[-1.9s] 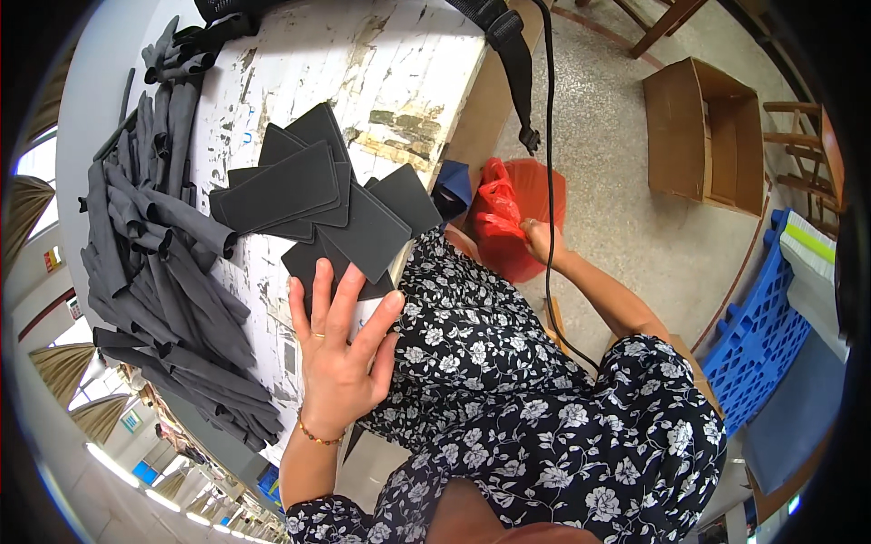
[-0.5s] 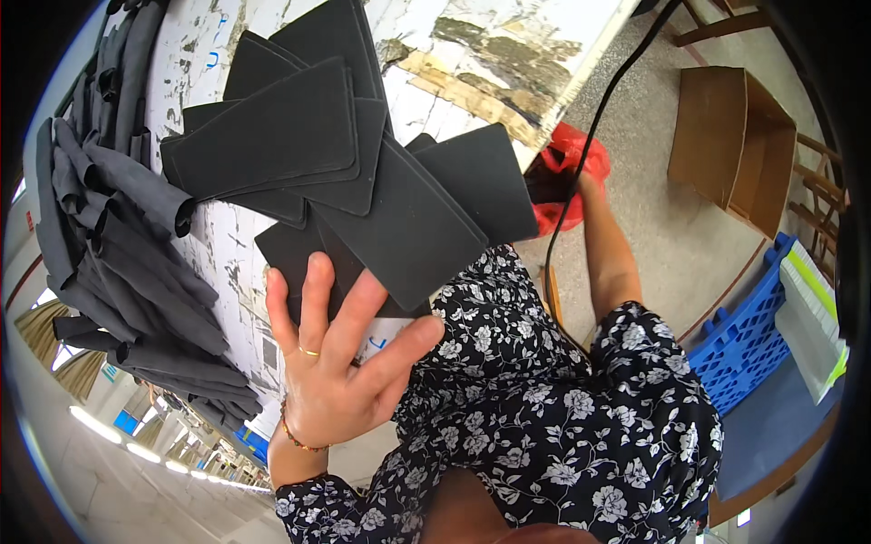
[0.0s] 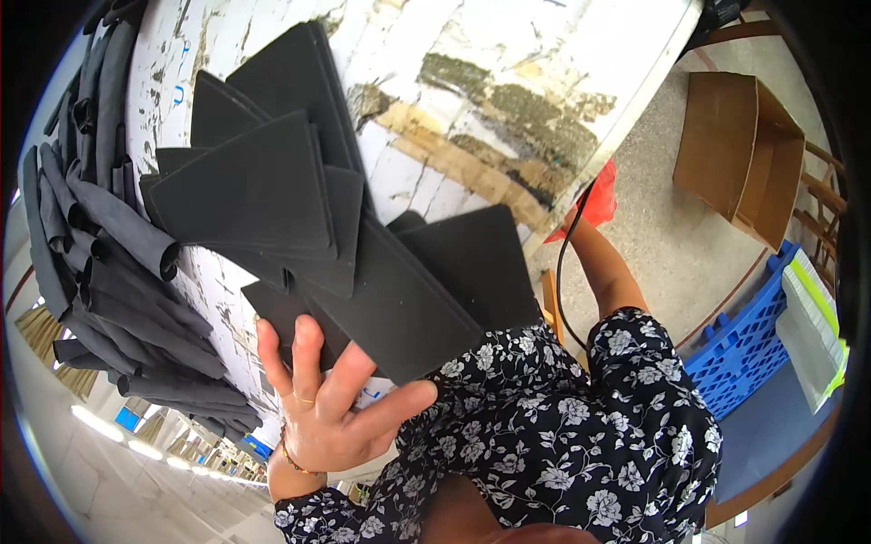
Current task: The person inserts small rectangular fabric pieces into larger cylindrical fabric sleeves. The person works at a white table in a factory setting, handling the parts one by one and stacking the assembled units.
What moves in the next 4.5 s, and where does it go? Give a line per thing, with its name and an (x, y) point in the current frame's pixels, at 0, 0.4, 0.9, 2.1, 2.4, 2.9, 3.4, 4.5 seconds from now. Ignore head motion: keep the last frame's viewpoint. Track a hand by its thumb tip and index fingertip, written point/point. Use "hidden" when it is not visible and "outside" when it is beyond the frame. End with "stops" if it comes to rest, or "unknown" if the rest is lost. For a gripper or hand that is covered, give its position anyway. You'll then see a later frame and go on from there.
red plastic bag: (595, 199) (594, 217) (604, 228) (524, 201) stops
stack of black rectangular pieces: hidden hidden hidden (690, 216) (834, 287) (272, 83) stops
left hand: (400, 388)/(386, 398) (399, 392)/(402, 395) (401, 387)/(442, 371) (398, 337)/(423, 329) (408, 335)/(416, 329) (405, 360)/(366, 323) (448, 413)/(440, 411) (497, 370)/(483, 349)
right hand: (535, 193)/(525, 168) (538, 202)/(531, 179) (529, 223)/(525, 206) (702, 237)/(708, 217) unknown

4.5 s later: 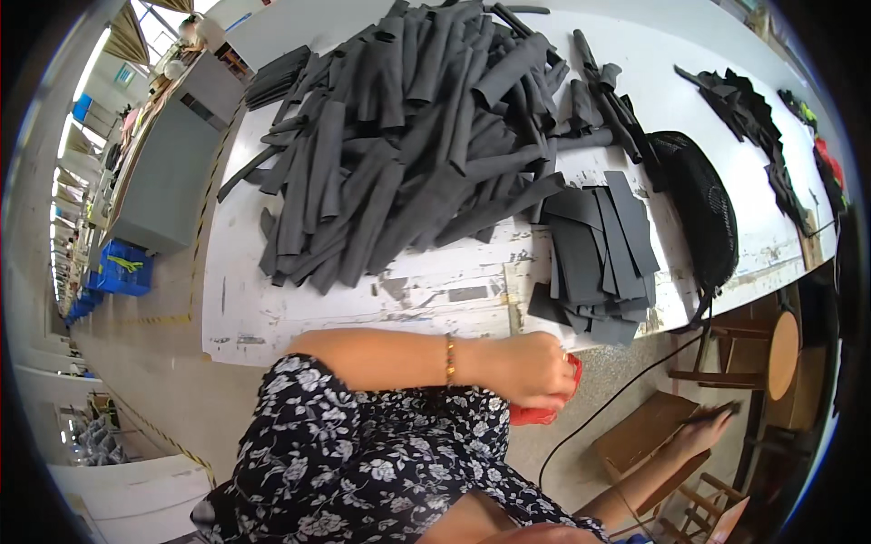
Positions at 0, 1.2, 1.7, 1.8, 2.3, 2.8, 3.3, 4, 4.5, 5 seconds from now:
pile of gray fabric sleeves: (401, 136) (367, 178) (334, 211) (339, 207) (371, 169) (372, 160) stops
gray fabric sleeve: hidden hidden hidden hidden hidden hidden (338, 236) (294, 250) (305, 243) (305, 249)
black rectangular fabric piece: hidden hidden hidden hidden hidden (553, 275) (396, 250) (397, 284) (364, 277) (364, 268)
left hand: (558, 403)/(557, 391) (342, 235)/(328, 195) (296, 281)/(284, 246) (343, 320)/(332, 271) (370, 260)/(380, 219) (430, 250)/(417, 233) (346, 229)/(358, 222) (323, 236)/(339, 232) (322, 232)/(342, 232) (332, 241)/(351, 236)
right hand: (724, 411)/(725, 402) (457, 92)/(459, 83) (574, 171)/(581, 180) (508, 261)/(511, 247) (455, 252)/(446, 229) (569, 261)/(571, 240) (413, 273)/(399, 235) (397, 310)/(399, 267) (383, 293)/(363, 266) (387, 282)/(364, 259)

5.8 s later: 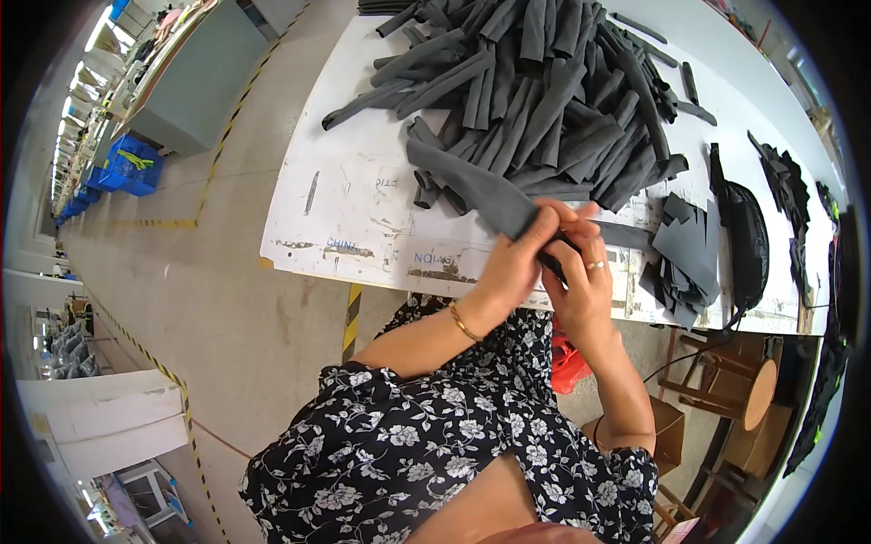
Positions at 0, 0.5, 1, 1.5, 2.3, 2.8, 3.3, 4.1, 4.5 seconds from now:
gray fabric sleeve: (483, 193) (489, 209) (488, 215) (508, 223) (520, 229) (527, 265) stops
gray fabric sleeve: (619, 235) (619, 235) (619, 235) (619, 235) (619, 235) (619, 235) (618, 240) (515, 172) (508, 182)
black rectangular fabric piece: hidden hidden hidden hidden hidden hidden (650, 271) (583, 252) (569, 260)
left hand: (541, 205)/(564, 210) (496, 186)/(527, 177) (521, 215)/(551, 209) (464, 206)/(474, 194) (459, 204)/(470, 198) (545, 227)/(554, 221) (592, 230)/(589, 223) (512, 170)/(518, 167) (519, 165)/(524, 171)
right hand: (547, 268)/(554, 242) (557, 270)/(565, 261) (552, 266)/(560, 261) (569, 261)/(577, 249) (590, 239)/(590, 232) (614, 265)/(631, 246) (654, 287)/(667, 262) (572, 296)/(594, 276) (585, 285)/(588, 250)

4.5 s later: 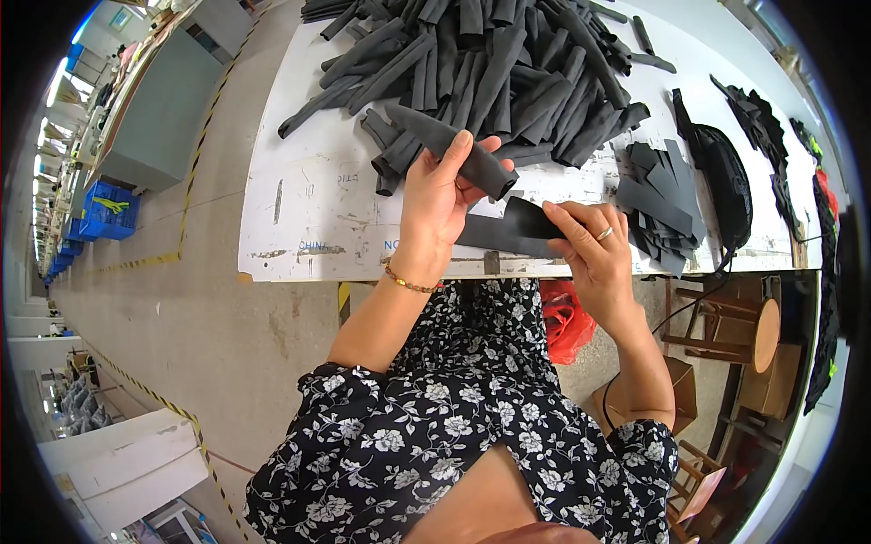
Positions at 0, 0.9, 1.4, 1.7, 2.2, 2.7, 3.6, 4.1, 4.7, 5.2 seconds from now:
gray fabric sleeve: (452, 150) (422, 158) (435, 165) (439, 179) (437, 195) (434, 188) (498, 215) (496, 236) stops
black rectangular fabric piece: hidden hidden hidden hidden hidden hidden hidden hidden (641, 197) (660, 183)
left hand: (465, 133)/(473, 139) (490, 163)/(504, 139) (513, 182)/(532, 168) (472, 169)/(495, 155) (482, 191)/(507, 183) (435, 168)/(469, 139) (440, 191)/(441, 183) (444, 206)/(437, 199) (500, 156)/(496, 151) (471, 171)/(470, 161)
right hand: (556, 244)/(551, 206) (521, 232)/(534, 190) (521, 231)/(525, 208) (530, 232)/(532, 219) (519, 232)/(517, 221) (516, 209)/(528, 207) (572, 204)/(570, 212) (557, 236)/(563, 229) (658, 215)/(664, 194) (664, 198)/(663, 185)

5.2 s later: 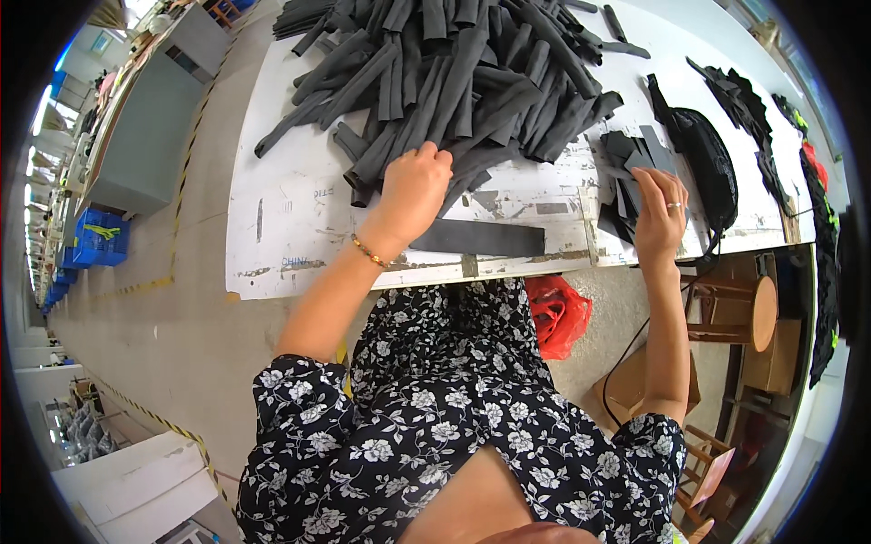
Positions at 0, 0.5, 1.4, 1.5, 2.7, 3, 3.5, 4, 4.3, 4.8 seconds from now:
gray fabric sleeve: (446, 109) (414, 124) (399, 162) (402, 162) (368, 176) (388, 175) (380, 197) (383, 201) (354, 188) (411, 198)
black rectangular fabric piece: (637, 170) (550, 177) (493, 211) (493, 207) (486, 213) (494, 211) hidden hidden hidden hidden
left hand: (445, 174)/(443, 164) (432, 189)/(426, 184) (417, 146)/(422, 145) (421, 147)/(428, 146) (443, 169)/(472, 158) (464, 176)/(491, 164) (439, 180)/(467, 158) (445, 189)/(476, 169) (357, 167)/(392, 131) (365, 189)/(377, 181)
right hand: (642, 185)/(639, 172) (551, 205)/(569, 188) (510, 232)/(506, 198) (514, 227)/(508, 195) (496, 232)/(500, 209) (494, 235)/(499, 211) (502, 225)/(509, 221) (486, 226)/(492, 216) (528, 192)/(533, 193) (498, 203)/(506, 195)

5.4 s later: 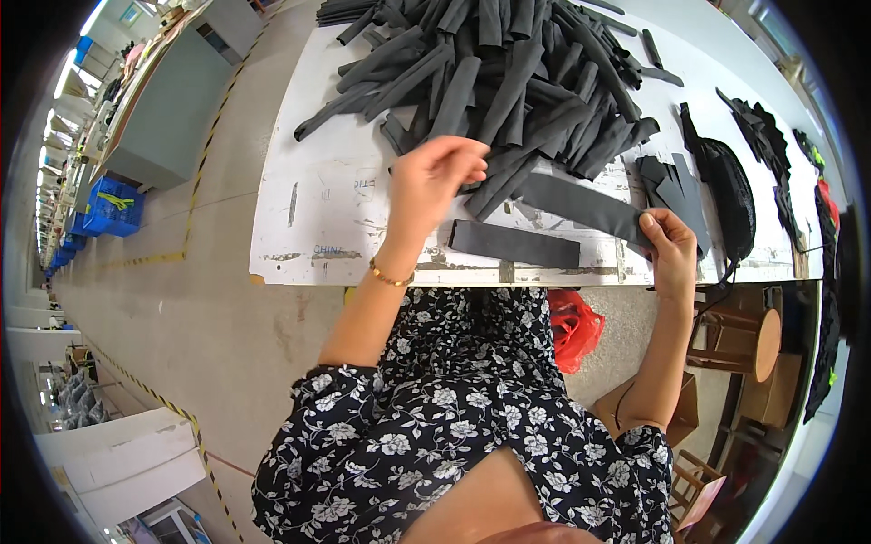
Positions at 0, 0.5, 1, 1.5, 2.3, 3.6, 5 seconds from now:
gray fabric sleeve: (582, 207) (560, 216) stops
gray fabric sleeve: hidden hidden (485, 106) (450, 142) (462, 154) (413, 155) (449, 177)
black rectangular fabric piece: hidden hidden (690, 205) (557, 212) (549, 186) (522, 210) hidden
left hand: (475, 149)/(481, 147) (482, 173)/(473, 173) (446, 112)/(447, 110) (468, 143)/(470, 130) (478, 152)/(480, 137) (482, 157)/(508, 166) (447, 151)/(469, 133)
right hand: (644, 214)/(641, 214) (619, 208)/(635, 193) (696, 215)/(695, 197) (562, 240)/(576, 210) (573, 207)/(566, 175) (509, 229)/(515, 219) (533, 242)/(538, 231)

